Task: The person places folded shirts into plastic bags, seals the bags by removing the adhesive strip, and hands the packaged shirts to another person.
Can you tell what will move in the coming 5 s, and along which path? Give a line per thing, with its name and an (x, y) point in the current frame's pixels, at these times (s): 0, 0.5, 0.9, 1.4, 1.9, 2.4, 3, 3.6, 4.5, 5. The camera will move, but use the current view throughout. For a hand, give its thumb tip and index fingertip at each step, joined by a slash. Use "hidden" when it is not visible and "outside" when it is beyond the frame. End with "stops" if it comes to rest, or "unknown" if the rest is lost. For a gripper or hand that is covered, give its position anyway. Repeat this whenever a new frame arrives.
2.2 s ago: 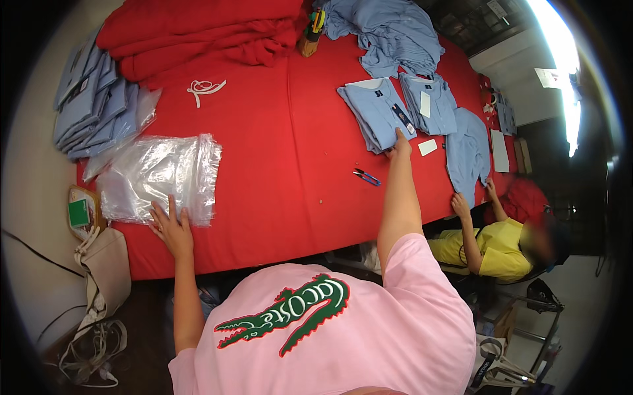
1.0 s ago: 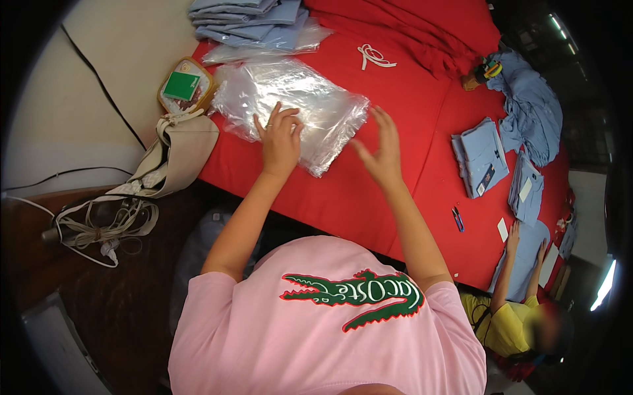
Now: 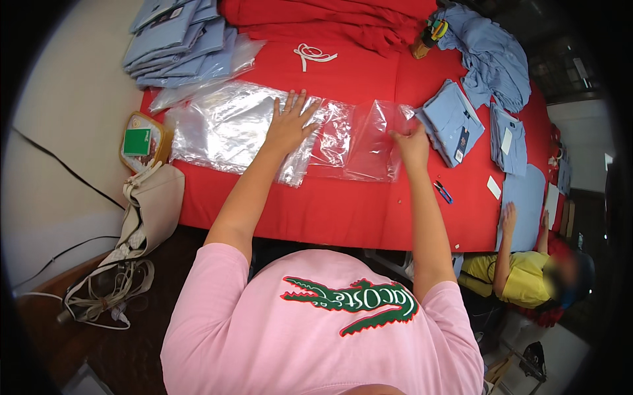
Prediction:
clear plastic bag: (354, 140) (356, 162) (358, 164) (389, 237) (436, 302) (519, 224) (351, 215) (351, 226) (454, 267) (422, 266)
folded blue shirt with tag: (452, 121) (452, 121) (452, 121) (452, 121) (453, 123) (405, 155) (377, 183) stops
stack of folded blue shirts: (442, 130) (442, 130) (442, 130) (442, 130) (444, 133) (404, 171) hidden hidden hidden hidden
left hand: (317, 124)/(318, 101) (306, 120)/(312, 103) (304, 121)/(311, 102) (295, 118)/(300, 99) (424, 106)/(405, 102) (367, 171)/(354, 168) (309, 205)/(320, 206) (342, 209)/(339, 182) (432, 252)/(445, 197) (417, 236)/(416, 243)
right hand: (389, 133)/(411, 125) (407, 202)/(411, 192) (402, 174)/(398, 181) (421, 275)/(416, 276) (456, 329)/(453, 330) (518, 234)/(526, 234) (360, 272)/(364, 264) (375, 190)/(363, 153) (495, 266)/(487, 263) (465, 278)/(464, 275)

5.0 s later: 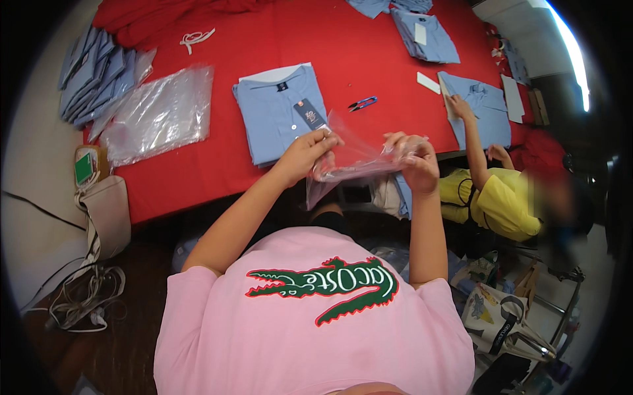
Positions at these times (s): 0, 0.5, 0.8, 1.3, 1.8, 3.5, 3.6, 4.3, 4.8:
clear plastic bag: (351, 168) (310, 174) (311, 164) (313, 168) (312, 151) (299, 149) (299, 149) (295, 136) (294, 136)
left hand: (333, 139)/(339, 150) (280, 170)/(280, 175) (277, 165)/(272, 167) (285, 158)/(287, 157) (269, 149)/(270, 150) (262, 140)/(258, 141) (262, 138)/(257, 139) (253, 122)/(249, 121) (258, 122)/(250, 120)
right hand: (408, 162)/(407, 160) (345, 143)/(343, 142) (340, 129)/(337, 127) (339, 137)/(338, 137) (332, 110)/(333, 110) (332, 120)/(332, 117) (330, 116)/(330, 113) (317, 95)/(319, 93) (304, 104)/(317, 101)

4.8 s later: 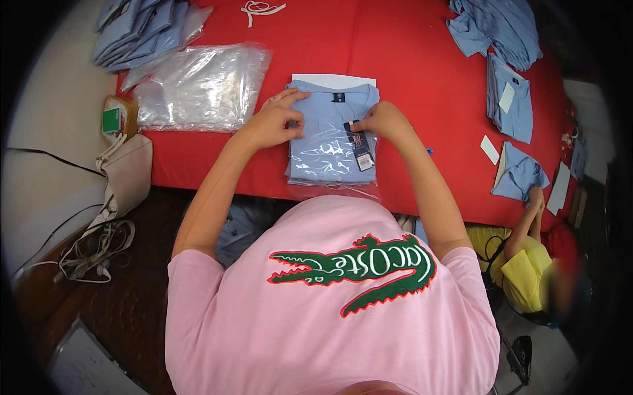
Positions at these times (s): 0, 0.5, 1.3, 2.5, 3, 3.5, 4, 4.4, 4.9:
clear plastic bag: (333, 163) (331, 163) (331, 162) (331, 154) (328, 153) (329, 154) (328, 152) (327, 152) (321, 157)
blue thread snips: (429, 151) hidden hidden (365, 100) (337, 101) (341, 97) (338, 98) (345, 100) (336, 119)
left hand: (301, 135)/(294, 130) (306, 142)/(306, 134) (307, 131)/(306, 128) (325, 124)/(324, 117) (329, 125)/(328, 118) (328, 124)/(328, 119) (328, 124)/(328, 119) (327, 126)/(322, 111) (326, 124)/(327, 112)
right hand: (355, 128)/(371, 128) (350, 113)/(350, 116) (366, 146)/(371, 144) (375, 104)/(368, 96) (345, 116)/(341, 108) (344, 115)/(340, 108) (342, 115)/(337, 109) (348, 112)/(355, 115) (335, 127)/(350, 133)

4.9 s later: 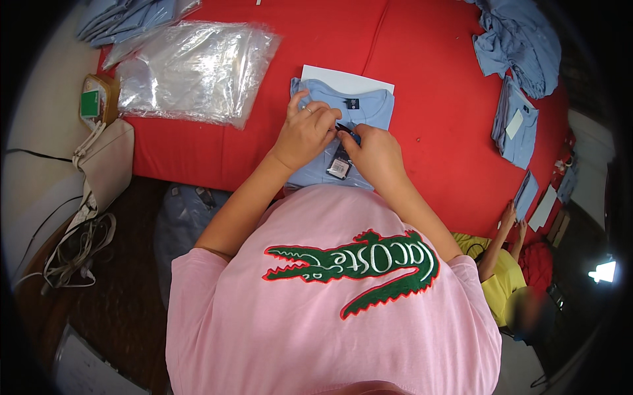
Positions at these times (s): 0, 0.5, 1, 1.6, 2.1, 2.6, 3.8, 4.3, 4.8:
clear plastic bag: (326, 170) (334, 161) (343, 163) (334, 170) (334, 170) (334, 170) (334, 170) (336, 181) (337, 187)
blue thread snips: (349, 132) (361, 127) (380, 118) (352, 135) (350, 133) (347, 131) (423, 127) (432, 162) (432, 162)
left hand: (332, 128)/(337, 117) (329, 124)/(325, 117) (345, 126)/(334, 117) (324, 130)/(319, 120) (322, 130)/(315, 120) (323, 128)/(314, 120) (322, 143)/(318, 117) (316, 148)/(313, 145) (317, 148)/(317, 147)
right hand: (343, 135)/(356, 141) (369, 122)/(372, 134) (370, 122)/(363, 127) (338, 142)/(342, 136) (335, 139)/(335, 137) (341, 133)/(340, 136) (410, 125)/(412, 128) (375, 162)/(379, 152) (341, 151)/(344, 158)

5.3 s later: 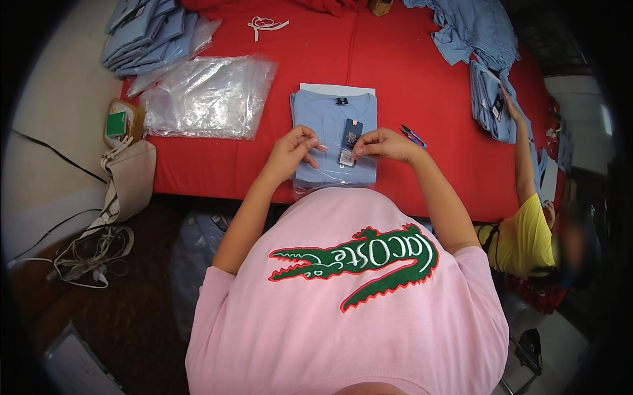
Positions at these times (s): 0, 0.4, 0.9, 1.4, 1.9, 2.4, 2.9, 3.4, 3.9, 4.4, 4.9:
left hand: (314, 139)/(315, 139) (313, 140)/(315, 140) (306, 138)/(306, 129) (309, 139)/(304, 138) (309, 138)/(305, 138) (309, 137)/(306, 138) (310, 137)/(307, 138) (308, 136)/(305, 137) (308, 134)/(304, 132) (307, 127)/(304, 125) (310, 132)/(305, 130)
right hand: (359, 152)/(357, 156) (355, 131)/(356, 132) (371, 145)/(369, 141) (375, 140)/(372, 140) (378, 138)/(374, 134) (367, 142)/(364, 142) (371, 153)/(368, 150) (374, 129)/(373, 127) (374, 131)/(371, 129) (376, 131)/(376, 136) (372, 139)/(374, 134)

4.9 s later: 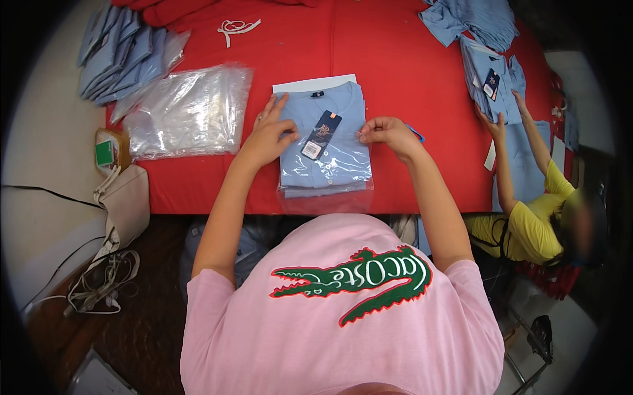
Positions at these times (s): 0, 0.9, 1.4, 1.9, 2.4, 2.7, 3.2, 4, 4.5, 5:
clear plastic bag: (325, 170) (324, 161) (327, 163) (327, 175) (326, 178) (322, 179) (321, 180) (357, 171) (354, 171) (387, 165)
folded blue shirt with tag: (322, 134) (324, 130) (325, 126) (323, 135) (320, 154) (319, 154) (321, 154) (349, 158) (347, 159) (386, 132)
left hand: (296, 137)/(290, 135) (306, 124)/(303, 122) (297, 113)/(294, 110) (292, 132)/(287, 128) (287, 148)/(284, 144) (293, 145)/(289, 140) (293, 144)/(288, 143) (325, 159)/(314, 149) (303, 155)/(296, 156) (304, 170)/(288, 178)
right hand: (362, 138)/(364, 132) (367, 124)/(363, 118) (361, 112)/(352, 108) (356, 119)/(351, 106) (292, 111)/(288, 104) (323, 101)/(319, 94) (348, 158)/(348, 144) (369, 122)/(369, 118) (371, 122)/(369, 116) (485, 116)/(490, 105)

